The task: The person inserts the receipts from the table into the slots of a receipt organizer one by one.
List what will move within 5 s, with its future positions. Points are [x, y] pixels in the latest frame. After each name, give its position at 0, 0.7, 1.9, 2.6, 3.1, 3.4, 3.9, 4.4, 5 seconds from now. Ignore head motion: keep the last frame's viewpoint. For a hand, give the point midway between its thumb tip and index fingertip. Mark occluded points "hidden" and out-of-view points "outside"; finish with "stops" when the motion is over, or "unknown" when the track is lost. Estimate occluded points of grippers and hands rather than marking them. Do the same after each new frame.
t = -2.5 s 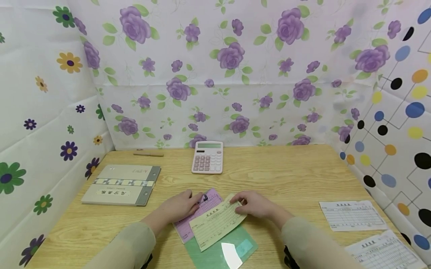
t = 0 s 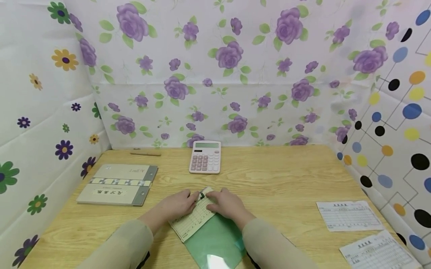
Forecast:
white receipt: [349, 216] [349, 216] [344, 219] [330, 214] [302, 206] [303, 204] [304, 203] [304, 201] [305, 197]
right hand: [204, 200] [229, 194] [319, 202] [315, 204] [292, 197] [300, 193] [313, 199] [313, 199] [316, 195]

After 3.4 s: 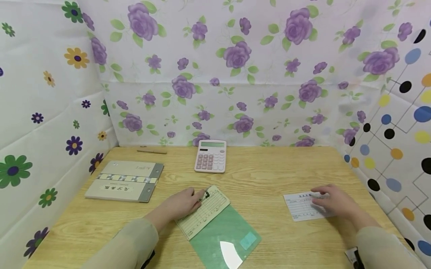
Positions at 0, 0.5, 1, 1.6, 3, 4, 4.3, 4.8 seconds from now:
white receipt: [310, 205] [310, 204] [311, 203] [311, 198] [272, 195] [257, 199] [254, 196] [235, 208]
right hand: [306, 195] [319, 201] [319, 201] [322, 198] [282, 185] [265, 184] [263, 181] [243, 191]

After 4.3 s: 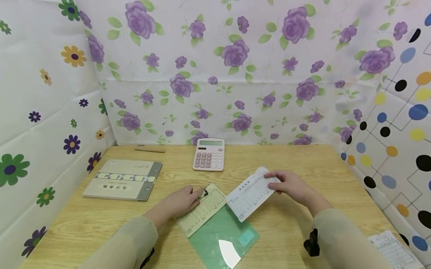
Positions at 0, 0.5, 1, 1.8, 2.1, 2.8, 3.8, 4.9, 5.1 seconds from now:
white receipt: [253, 194] [234, 206] [209, 214] [203, 215] [201, 212] stops
white receipt: [391, 250] [391, 250] [391, 250] [391, 250] [391, 250] [391, 250] [391, 250] [391, 250] [379, 251]
right hand: [261, 179] [241, 190] [219, 198] [213, 203] [211, 200] [220, 196] [289, 201] [329, 222] [333, 223]

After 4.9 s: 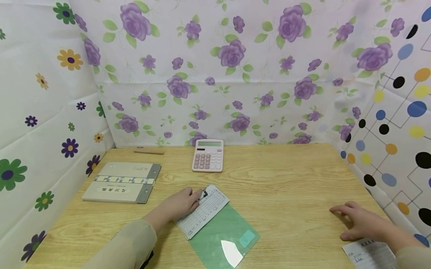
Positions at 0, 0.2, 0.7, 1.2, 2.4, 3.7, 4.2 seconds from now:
white receipt: [372, 255] [374, 255] [354, 243] [311, 220] [312, 213] [301, 208] [299, 208]
right hand: [329, 221] [332, 223] [316, 212] [283, 196] [321, 206] [315, 206] [313, 204]

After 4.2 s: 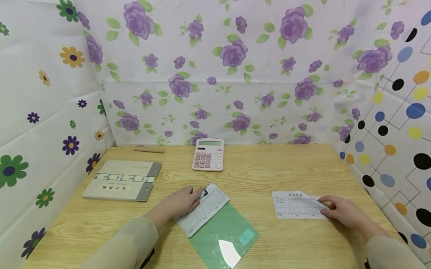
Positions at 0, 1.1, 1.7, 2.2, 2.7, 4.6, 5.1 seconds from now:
white receipt: [301, 205] [263, 188] [228, 208] [208, 217] [203, 216] [200, 213] [199, 211]
right hand: [313, 204] [277, 177] [241, 189] [221, 196] [212, 199] [208, 197] [207, 195]

